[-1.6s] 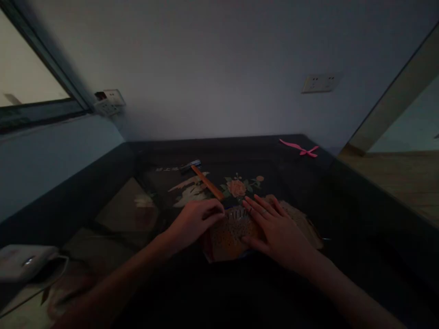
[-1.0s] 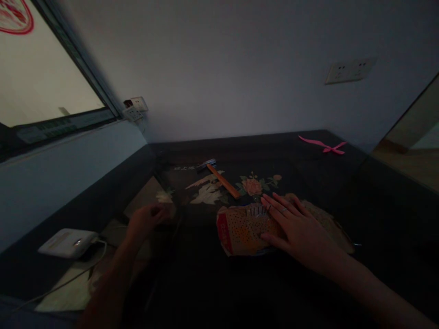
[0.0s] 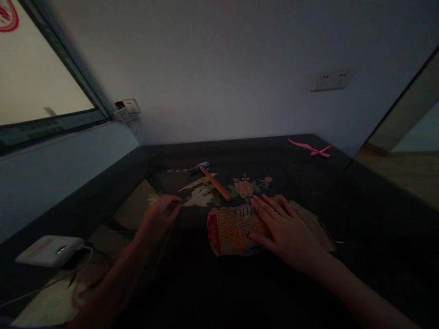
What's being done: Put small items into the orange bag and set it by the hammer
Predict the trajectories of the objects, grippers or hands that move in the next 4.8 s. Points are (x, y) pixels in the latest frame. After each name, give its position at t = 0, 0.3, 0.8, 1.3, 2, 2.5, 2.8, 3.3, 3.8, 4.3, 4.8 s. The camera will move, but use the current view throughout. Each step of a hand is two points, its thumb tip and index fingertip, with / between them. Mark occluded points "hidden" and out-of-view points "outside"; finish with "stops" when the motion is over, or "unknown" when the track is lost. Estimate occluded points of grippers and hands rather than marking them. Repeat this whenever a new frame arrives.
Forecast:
small metal nail: (238, 215) (240, 213) (237, 206) hidden hidden hidden hidden hidden hidden hidden hidden
small metal nail: (242, 213) (242, 213) (242, 213) (242, 213) (242, 213) (242, 213) (242, 213) (242, 213) (250, 207) hidden hidden
left hand: (179, 206)/(182, 204) (238, 216)/(240, 215) (239, 201)/(238, 207) (151, 207)/(153, 207) (148, 214)/(152, 212) (150, 214)/(150, 212) (146, 214)/(148, 212) (235, 212)/(240, 209) (249, 204)/(251, 206) (159, 204)/(157, 205) (152, 216)/(152, 218)

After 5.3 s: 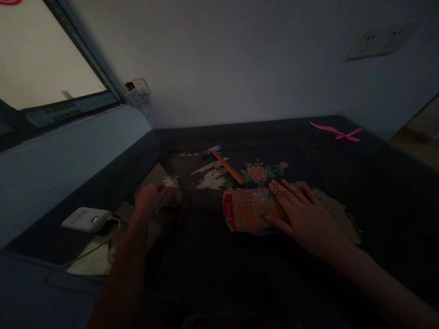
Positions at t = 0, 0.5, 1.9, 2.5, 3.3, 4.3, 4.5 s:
small metal nail: (273, 192) (273, 192) (189, 174) hidden hidden hidden hidden
left hand: (168, 188)/(166, 189) (184, 185)/(185, 183) (190, 174)/(188, 174) (167, 198)/(169, 196) (240, 188)/(244, 187) (171, 181)/(166, 179) (160, 193)/(156, 194)

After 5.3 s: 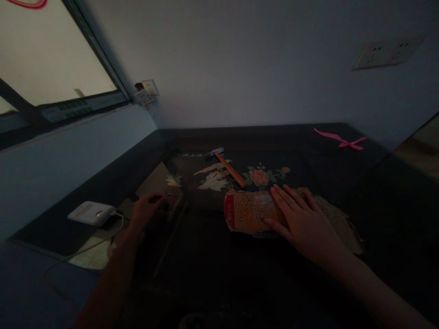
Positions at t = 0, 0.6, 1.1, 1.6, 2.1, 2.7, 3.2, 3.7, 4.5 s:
orange cardboard bag: (279, 213) (279, 213) (279, 213) (279, 213) (282, 213) (225, 181) (213, 169) (203, 159) (205, 158)
left hand: (165, 198)/(164, 198) (170, 201)/(166, 203) (165, 201)/(166, 199) (268, 247)/(266, 206) (268, 236)/(268, 206) (206, 193)/(211, 179) unknown
right hand: (263, 218)/(271, 192) (263, 218)/(270, 190) (263, 217)/(270, 190) (263, 216)/(268, 191) (266, 217)/(270, 187) (298, 234)/(283, 229) (273, 245)/(265, 249) (271, 242)/(266, 248) (266, 228)/(273, 244)

